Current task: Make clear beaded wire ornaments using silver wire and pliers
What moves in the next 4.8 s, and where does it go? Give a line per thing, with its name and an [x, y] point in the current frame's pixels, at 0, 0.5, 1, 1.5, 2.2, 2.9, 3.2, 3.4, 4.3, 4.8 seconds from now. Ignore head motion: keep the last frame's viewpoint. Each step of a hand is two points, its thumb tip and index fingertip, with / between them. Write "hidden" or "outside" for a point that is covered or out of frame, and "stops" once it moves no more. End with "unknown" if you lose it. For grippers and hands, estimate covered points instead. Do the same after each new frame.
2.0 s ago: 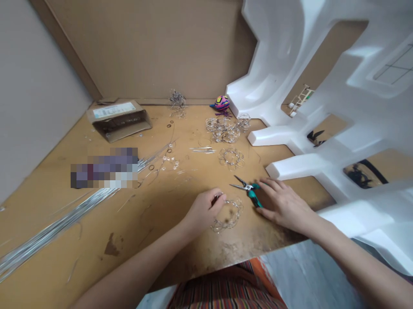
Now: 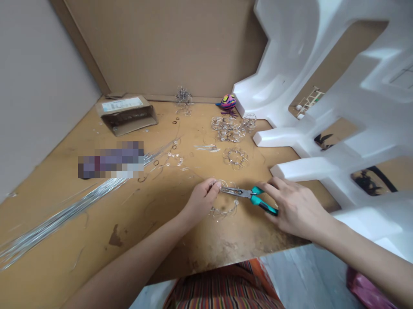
teal-handled needle-nose pliers: [254, 196] [253, 197] [255, 200] [276, 194] [264, 200] [264, 201] [264, 201] [261, 200] [250, 190] [263, 182]
clear beaded wire ornament: [223, 200] [224, 201] [226, 201] [228, 201] [230, 207] [231, 207] [231, 207] [229, 203] [227, 204] [224, 202]
left hand: [221, 183]/[216, 195] [222, 183]/[217, 195] [223, 183]/[218, 195] [223, 184]/[219, 195] [227, 189]/[222, 201] [227, 190]/[222, 202] [226, 188]/[222, 201] [224, 186]/[221, 198] [221, 179]/[221, 189] [224, 185]/[225, 192]
right hand: [265, 206]/[259, 189] [261, 207]/[259, 190] [263, 208]/[263, 194] [285, 207]/[277, 187] [287, 203]/[267, 190] [281, 207]/[268, 193] [280, 208]/[268, 194] [274, 203]/[267, 189] [253, 199]/[249, 182] [236, 189]/[230, 187]

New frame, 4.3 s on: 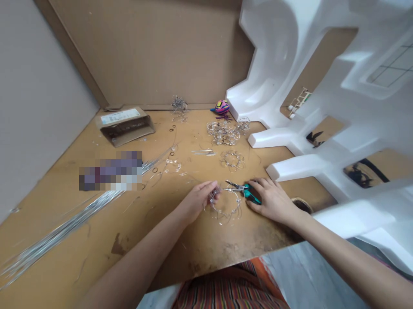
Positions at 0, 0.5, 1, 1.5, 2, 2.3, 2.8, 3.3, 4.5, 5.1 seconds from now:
teal-handled needle-nose pliers: [246, 191] [257, 185] stops
clear beaded wire ornament: [225, 206] [223, 204] [220, 203] [221, 207] [222, 204] [223, 204] [226, 204] [224, 193] [228, 190] [231, 206]
left hand: [218, 182]/[219, 191] [222, 187]/[223, 195] [214, 191]/[217, 193] [211, 193]/[217, 195] [207, 199]/[218, 192] [206, 193]/[215, 188] [219, 198]/[227, 200] [213, 186]/[215, 186] [221, 196]/[228, 191] [216, 200]/[217, 201]
right hand: [251, 199]/[247, 183] [233, 191]/[228, 189] [224, 191]/[220, 187] [223, 193]/[222, 194] [226, 193]/[221, 187] [242, 180]/[238, 177] [244, 180]/[239, 179] [243, 181]/[238, 181] [230, 192]/[224, 185] [232, 186]/[227, 183]

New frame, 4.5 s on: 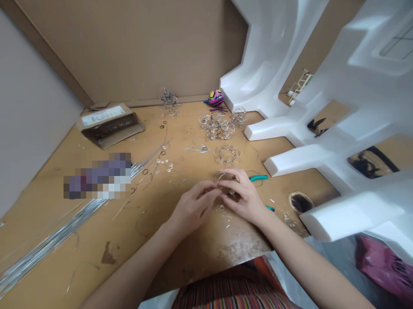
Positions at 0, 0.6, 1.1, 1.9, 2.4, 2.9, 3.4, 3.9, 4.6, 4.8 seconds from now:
clear beaded wire ornament: [221, 191] [226, 207] [222, 209] [221, 205] [219, 205] [218, 207] [206, 199] [206, 207] [206, 202] [206, 199]
left hand: [213, 198]/[221, 193] [210, 201]/[211, 202] [212, 197]/[214, 200] [214, 201]/[216, 200] [209, 205]/[213, 189] [208, 201]/[213, 195] [198, 198]/[199, 197] [203, 203]/[199, 203] [218, 216]/[204, 174] [209, 207]/[195, 173]
right hand: [223, 193]/[217, 185] [226, 185]/[221, 182] [221, 194]/[215, 194] [224, 189]/[217, 189] [229, 184]/[218, 180] [224, 197]/[212, 184] [212, 186]/[204, 181] [205, 207]/[199, 188] [210, 206]/[205, 210] [210, 215]/[202, 220]

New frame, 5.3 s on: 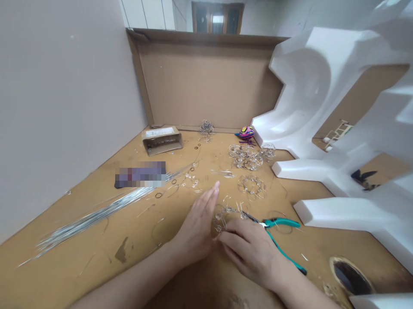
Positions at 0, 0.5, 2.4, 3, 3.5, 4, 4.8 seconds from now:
clear beaded wire ornament: [225, 220] [227, 220] [224, 234] [224, 234] [221, 236] [225, 235] [220, 227]
left hand: [220, 228]/[217, 189] [220, 226]/[236, 204] [208, 197]/[211, 197] [194, 185]/[199, 187] [211, 218]/[222, 219] [213, 230]/[218, 228] [220, 210]/[222, 209]
right hand: [227, 239]/[218, 242] [226, 239]/[219, 243] [247, 216]/[239, 217] unknown

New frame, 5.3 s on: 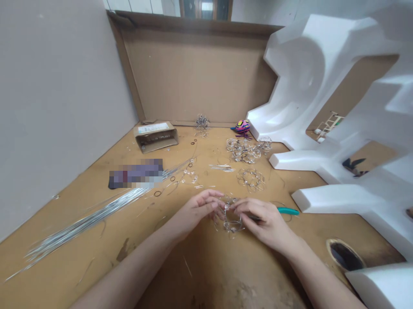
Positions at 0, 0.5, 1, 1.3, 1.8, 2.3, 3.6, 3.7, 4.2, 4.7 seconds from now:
clear beaded wire ornament: [228, 215] [226, 213] [224, 212] [223, 211] [224, 210] [216, 228] [220, 231] stops
short silver wire piece: hidden hidden hidden hidden hidden hidden hidden hidden [212, 190] [221, 198]
left hand: [221, 203]/[224, 197] [219, 201]/[222, 194] [215, 197]/[218, 192] [215, 197]/[217, 191] [215, 197]/[217, 191] [218, 206]/[222, 203] [181, 181]/[182, 172] [182, 181]/[182, 173] [207, 195]/[213, 194] [221, 200]/[220, 205]
right hand: [242, 213]/[236, 218] [242, 210]/[234, 201] [248, 203]/[242, 197] [247, 208]/[239, 200] [245, 212]/[236, 201] [252, 198]/[246, 191] [198, 188]/[201, 183] [199, 189]/[201, 185] [220, 194]/[215, 194] [225, 202]/[222, 203]

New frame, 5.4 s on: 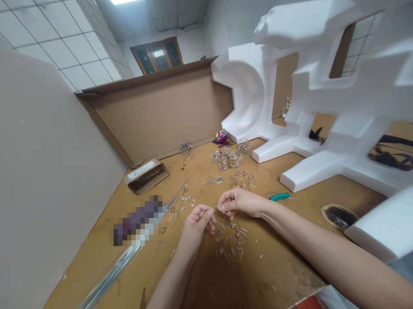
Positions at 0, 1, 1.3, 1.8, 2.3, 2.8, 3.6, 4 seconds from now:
teal-handled needle-nose pliers: [272, 200] [272, 200] [272, 200] [272, 200] [272, 200] [270, 207] [265, 174] [259, 193]
right hand: [219, 211]/[220, 210] [215, 219]/[217, 208] [240, 211]/[233, 193] [277, 214]/[261, 203] [283, 186]/[285, 193] [291, 231]/[267, 200] [271, 188]/[255, 190] [262, 192]/[251, 186]

